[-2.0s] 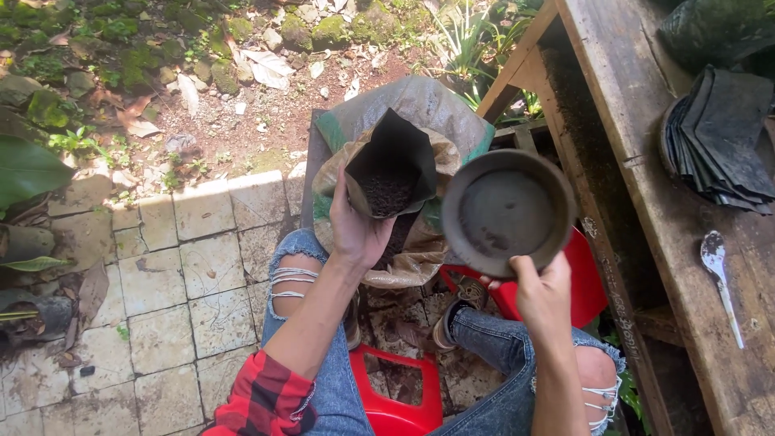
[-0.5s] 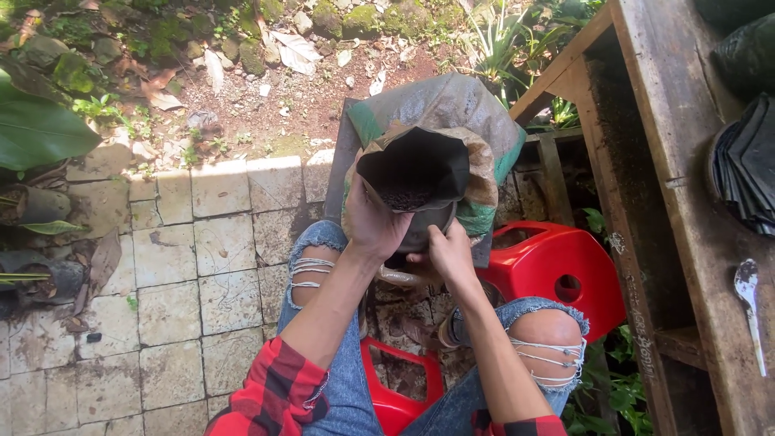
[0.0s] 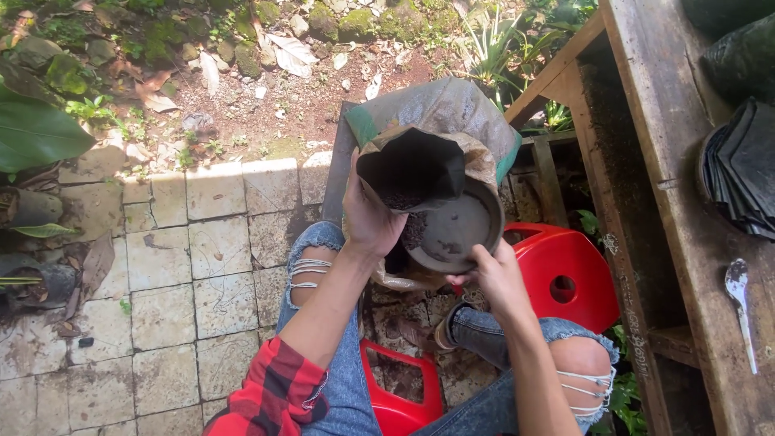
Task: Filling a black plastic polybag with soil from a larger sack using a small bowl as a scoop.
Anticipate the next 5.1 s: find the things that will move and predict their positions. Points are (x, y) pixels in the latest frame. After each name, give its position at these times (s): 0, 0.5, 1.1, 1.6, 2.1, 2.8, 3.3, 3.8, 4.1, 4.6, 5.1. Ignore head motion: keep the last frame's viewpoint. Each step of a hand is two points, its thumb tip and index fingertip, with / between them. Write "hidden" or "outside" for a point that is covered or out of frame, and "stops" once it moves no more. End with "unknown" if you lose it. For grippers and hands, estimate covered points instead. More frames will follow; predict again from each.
open black plastic polybag: (409, 171) (423, 174) (482, 209) (499, 224) (496, 225) (492, 230) (495, 231) (500, 234) (501, 236) (510, 251) (484, 222)
shallow round gray-brown bowl: (453, 225) (556, 228) (633, 221) (656, 232) (638, 230) (629, 235) (620, 239) (588, 245) (580, 247) (711, 281) (686, 244)
left hand: (352, 148)/(380, 151) (375, 155)/(409, 153) (438, 179)/(466, 181) (465, 196)/(466, 192) (461, 200)/(471, 200) (455, 202)/(474, 198) (457, 204)/(477, 212) (459, 208)/(486, 213) (460, 209)/(485, 204) (472, 206)/(509, 206) (444, 181)/(477, 173)
right hand: (469, 250)/(462, 239) (561, 278)/(563, 269) (597, 266)/(611, 255) (608, 272)/(637, 265) (594, 274)/(626, 275) (577, 275)/(611, 275) (571, 285)/(601, 278) (580, 283)/(608, 279) (581, 281)/(612, 272) (632, 299)/(684, 305) (624, 280)/(663, 277)

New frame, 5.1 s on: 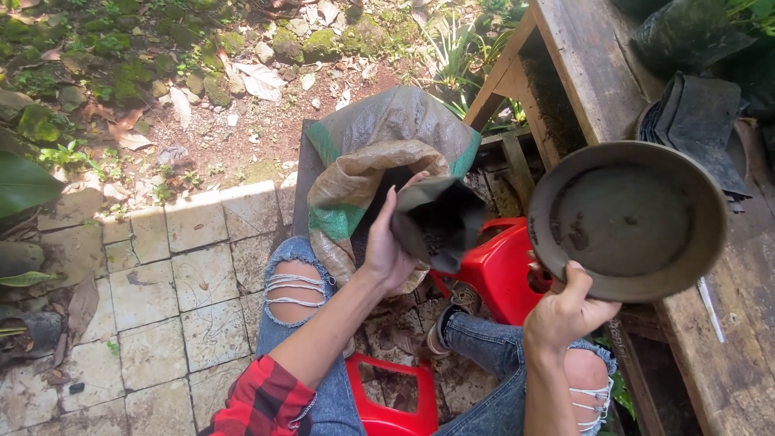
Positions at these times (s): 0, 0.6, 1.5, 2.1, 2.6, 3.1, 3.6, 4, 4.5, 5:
open black plastic polybag: (437, 222) (374, 200) (353, 192) (356, 195) (359, 191) (383, 199) (435, 221) (448, 226) stops
shallow round gray-brown bowl: (627, 222) (486, 221) (412, 247) (374, 260) (422, 237) (539, 213) (576, 206) (592, 210) (575, 212) (562, 214)
left hand: (392, 186)/(426, 174) (321, 165)/(355, 160) (299, 168)/(329, 142) (298, 171)/(332, 142) (304, 164)/(333, 135) (346, 171)/(387, 160) (380, 185)/(427, 182) (399, 190)/(424, 187) (399, 195)/(432, 204) (400, 196)/(428, 195)
right hand: (575, 264)/(611, 256) (493, 261)/(486, 240) (396, 215)/(403, 198) (387, 242)/(384, 229) (446, 262)/(436, 251) (540, 261)/(543, 255) (552, 253)/(565, 236) (561, 257)/(581, 247) (543, 264)/(576, 253) (529, 264)/(555, 253)

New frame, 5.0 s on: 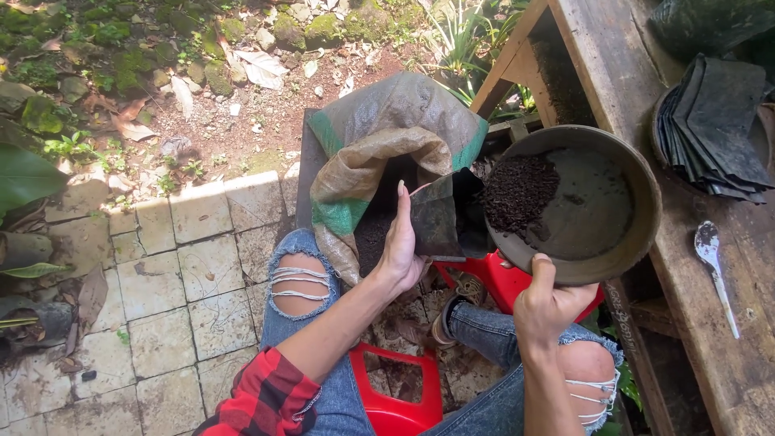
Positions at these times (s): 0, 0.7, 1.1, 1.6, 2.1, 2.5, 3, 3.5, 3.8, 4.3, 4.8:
open black plastic polybag: (451, 216) (448, 217) (452, 219) (457, 223) (452, 224) (458, 226) (455, 229) (447, 219) (435, 213) (401, 182) (349, 168)
shallow round gray-brown bowl: (573, 205) (548, 215) (537, 216) (616, 215) (614, 221) (581, 230) (508, 237) (628, 244) (630, 228) (512, 202) (413, 216)
left hand: (404, 187)/(432, 185) (402, 187)/(433, 198) (402, 187)/(434, 199) (414, 193)/(442, 204) (406, 191)/(434, 188) (414, 198)/(439, 213) (416, 198)/(439, 188) (421, 192)/(459, 201) (393, 178)/(421, 168) (339, 162)/(382, 138) (291, 162)/(341, 140)
right hand: (537, 257)/(565, 246) (525, 266)/(537, 251) (525, 261)/(537, 246) (560, 255)/(605, 256) (558, 264)/(594, 260) (548, 266)/(570, 260) (508, 252)/(544, 245) (578, 262)/(616, 267) (579, 260)/(611, 258) (507, 249)/(516, 224) (430, 252)/(432, 230)

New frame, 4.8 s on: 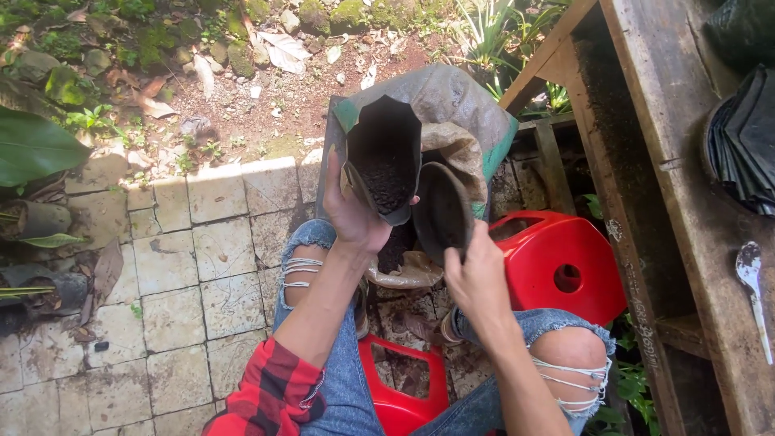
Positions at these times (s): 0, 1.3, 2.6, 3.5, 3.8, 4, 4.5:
open black plastic polybag: (383, 161) (390, 176) (421, 188) (470, 213) (473, 214) (474, 215) (482, 225)
shallow round gray-brown bowl: (442, 214) hidden (605, 205) (616, 204) (645, 213) (653, 216) (622, 219)
left hand: (325, 152)/(377, 132) (316, 156)/(363, 123) (375, 153)/(425, 140) (429, 181)/(454, 166) (432, 183)/(454, 170) (427, 188)/(448, 180) (433, 203)/(457, 194)
right hand: (457, 252)/(460, 229) (394, 205)/(420, 187) (585, 257)/(593, 247) (587, 259)/(599, 252) (592, 257)/(624, 248) (597, 258)/(634, 253) (556, 262)/(603, 257)

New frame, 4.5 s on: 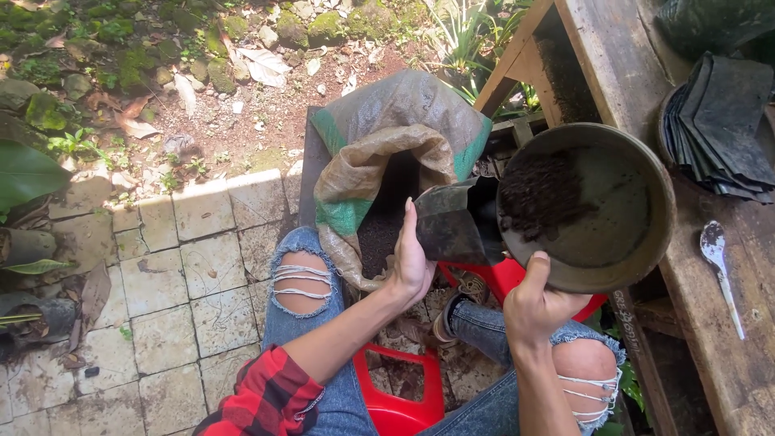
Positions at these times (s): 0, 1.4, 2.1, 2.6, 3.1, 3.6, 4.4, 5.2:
open black plastic polybag: (458, 222) (463, 226) (444, 222) (443, 216) (433, 185) (407, 221) (350, 194) (349, 191)
shallow round gray-brown bowl: (586, 207) (528, 231) (655, 234) (637, 208) (619, 203) (596, 199) (439, 227) (382, 254)
left hand: (408, 203)/(432, 194) (413, 200)/(437, 184) (401, 184)/(434, 168) (395, 180)/(423, 168) (385, 168)/(439, 166) (384, 171)/(419, 171) (309, 152)/(340, 129) (299, 162)/(323, 134)
right hand: (529, 252)/(571, 245) (531, 245)/(560, 239) (579, 254)/(620, 256) (571, 249)/(604, 250) (564, 247)/(598, 242) (556, 242)/(586, 238) (460, 259)/(451, 238) (400, 239)/(410, 234)

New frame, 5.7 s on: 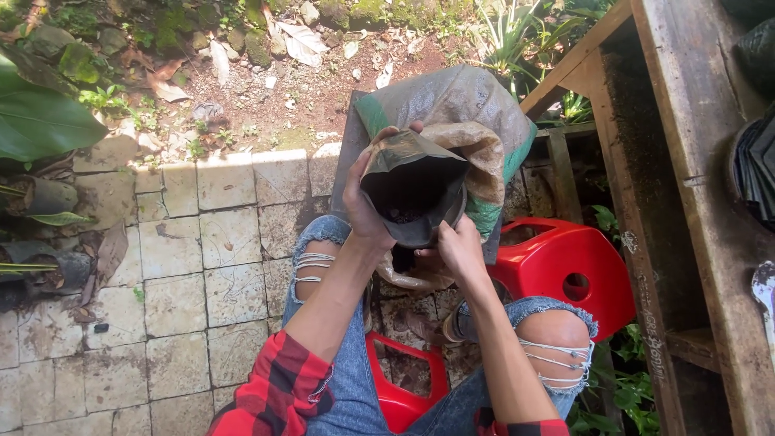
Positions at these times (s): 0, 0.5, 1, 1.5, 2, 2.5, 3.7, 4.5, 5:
open black plastic polybag: (413, 182) (409, 180) (465, 204) (489, 218) (503, 219) (506, 219) (499, 219) (498, 227) (505, 234)
shallow round gray-brown bowl: (430, 226) (494, 229) (630, 212) (649, 220) (666, 225) (655, 227) (613, 229) (601, 236) (584, 242)
left hand: (367, 150)/(394, 129) (369, 144)/(396, 116) (419, 159)/(459, 138) (445, 179)/(476, 172) (455, 186)/(481, 184) (460, 183)/(481, 178) (461, 187)/(480, 194) (459, 198)/(489, 200) (466, 203)/(499, 208)
right hand: (429, 221)/(419, 227) (513, 265)/(503, 247) (606, 260)/(616, 251) (616, 264)/(631, 251) (623, 267)/(647, 251) (606, 270)/(641, 262) (583, 270)/(561, 286) (583, 272)/(600, 263) (575, 271)/(619, 269)

